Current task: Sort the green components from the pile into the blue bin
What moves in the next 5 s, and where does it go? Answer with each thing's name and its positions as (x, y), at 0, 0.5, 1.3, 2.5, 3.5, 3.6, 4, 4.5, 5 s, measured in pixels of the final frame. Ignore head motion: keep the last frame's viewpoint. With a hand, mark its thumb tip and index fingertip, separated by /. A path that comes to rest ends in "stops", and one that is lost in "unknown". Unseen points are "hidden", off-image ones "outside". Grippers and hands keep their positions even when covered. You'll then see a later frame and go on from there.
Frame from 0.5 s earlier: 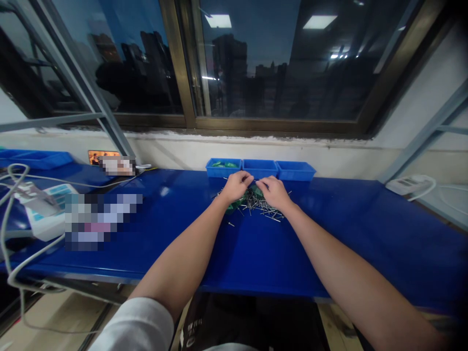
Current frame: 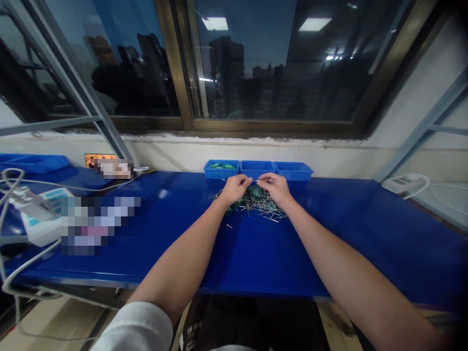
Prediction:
metal screw: (257, 180) (279, 171) hidden hidden hidden hidden hidden hidden hidden
metal screw: hidden hidden hidden (260, 183) (276, 171) hidden hidden hidden hidden
left hand: (252, 179)/(250, 186) (245, 181)/(246, 179) (248, 189)/(252, 191) (259, 188)/(260, 187) (252, 182)/(252, 180) (250, 183)/(250, 180) (247, 185)/(250, 181) (249, 185)/(251, 183) (249, 186)/(251, 185)
right hand: (257, 181)/(258, 180) (277, 177)/(282, 165) (260, 191)/(259, 191) (260, 180)/(265, 176) (275, 175)/(277, 168) (281, 176)/(286, 166) (275, 182)/(283, 168) (256, 192)/(259, 189) (261, 191)/(258, 192)

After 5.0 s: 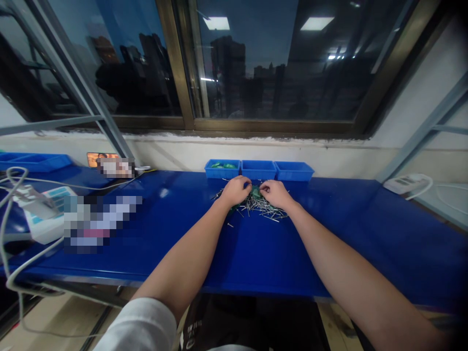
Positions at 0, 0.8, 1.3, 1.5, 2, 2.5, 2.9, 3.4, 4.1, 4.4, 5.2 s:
few metal screws: hidden (259, 183) (258, 183) (259, 183) (257, 181) (260, 181) (282, 176) hidden hidden hidden hidden
left hand: (250, 185)/(252, 184) (255, 187)/(257, 181) (256, 185)/(257, 186) (254, 183)/(255, 184) (255, 183)/(255, 184) (256, 182)/(254, 177) (252, 179)/(249, 174) (251, 180)/(249, 176) (251, 182)/(249, 177) (253, 183)/(250, 179) unknown
right hand: (262, 191)/(259, 192) (262, 186)/(257, 180) (259, 182)/(258, 179) (259, 182)/(259, 184) (259, 184)/(258, 181) (261, 182)/(260, 179) (283, 175)/(285, 168) (285, 178)/(293, 164) (281, 182)/(291, 168) (280, 183)/(289, 169) (273, 189)/(270, 189)

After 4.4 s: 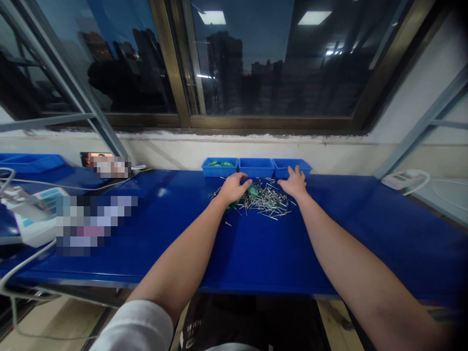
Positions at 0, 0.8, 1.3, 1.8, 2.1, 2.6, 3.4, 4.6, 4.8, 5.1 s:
right hand: (278, 180)/(287, 167) (271, 187)/(269, 187) (261, 184)/(260, 184) (257, 177)/(259, 179) (259, 173)/(260, 177) (266, 172)/(265, 176) (280, 178)/(284, 167) (262, 181)/(263, 177) (258, 186)/(260, 183) (257, 188)/(258, 186)

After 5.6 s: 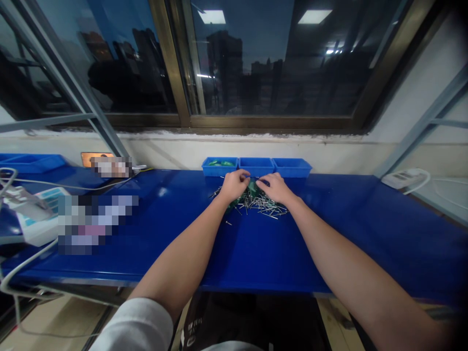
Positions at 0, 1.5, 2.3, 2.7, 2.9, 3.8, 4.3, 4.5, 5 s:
small green plastic packet: (252, 186) (245, 174) (228, 165) hidden hidden hidden hidden hidden hidden
left hand: (249, 179)/(251, 176) (240, 173)/(238, 167) (234, 168)/(226, 158) (245, 177)/(243, 171) (257, 189)/(252, 183) (256, 186)/(255, 187) (255, 189)/(256, 185) stops
right hand: (257, 183)/(257, 182) (260, 179)/(260, 178) (259, 185)/(259, 185) (255, 189)/(255, 183) (254, 193)/(253, 190) (259, 189)/(254, 187) (258, 185)/(257, 182) (262, 187)/(264, 184) (260, 189)/(261, 190)

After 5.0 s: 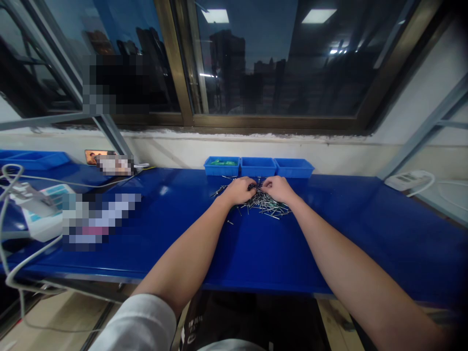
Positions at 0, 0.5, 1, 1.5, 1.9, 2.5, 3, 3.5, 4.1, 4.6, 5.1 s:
few metal screws: (263, 185) (262, 178) (262, 177) (260, 178) (262, 177) (283, 167) hidden hidden hidden hidden hidden
left hand: (255, 190)/(258, 185) (262, 188)/(261, 185) (258, 181)/(259, 181) (255, 180)/(257, 179) (254, 179)/(255, 177) (248, 180)/(249, 175) (254, 185)/(251, 182) (256, 187)/(252, 188) (255, 189)/(252, 187) (259, 186)/(254, 182) (252, 180)/(252, 184)
right hand: (262, 189)/(262, 190) (261, 176)/(265, 173) (261, 175)/(266, 174) (259, 177)/(261, 179) (264, 175)/(263, 175) (282, 178)/(285, 165) (274, 179)/(276, 174) (260, 187)/(262, 189) (258, 190)/(259, 191) (267, 177)/(262, 175) (260, 179)/(260, 177)

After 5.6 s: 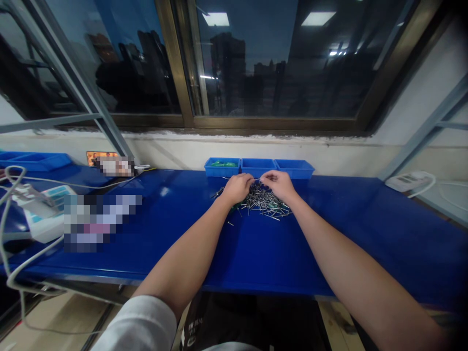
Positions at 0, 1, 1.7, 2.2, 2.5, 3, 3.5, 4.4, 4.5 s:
right hand: (261, 179)/(261, 179) (281, 181)/(287, 168) (261, 188)/(265, 188) (260, 188)/(263, 192) (257, 191)/(259, 191) (255, 195)/(257, 195) (249, 205)/(248, 191) (259, 183)/(258, 185) (261, 179)/(261, 181)

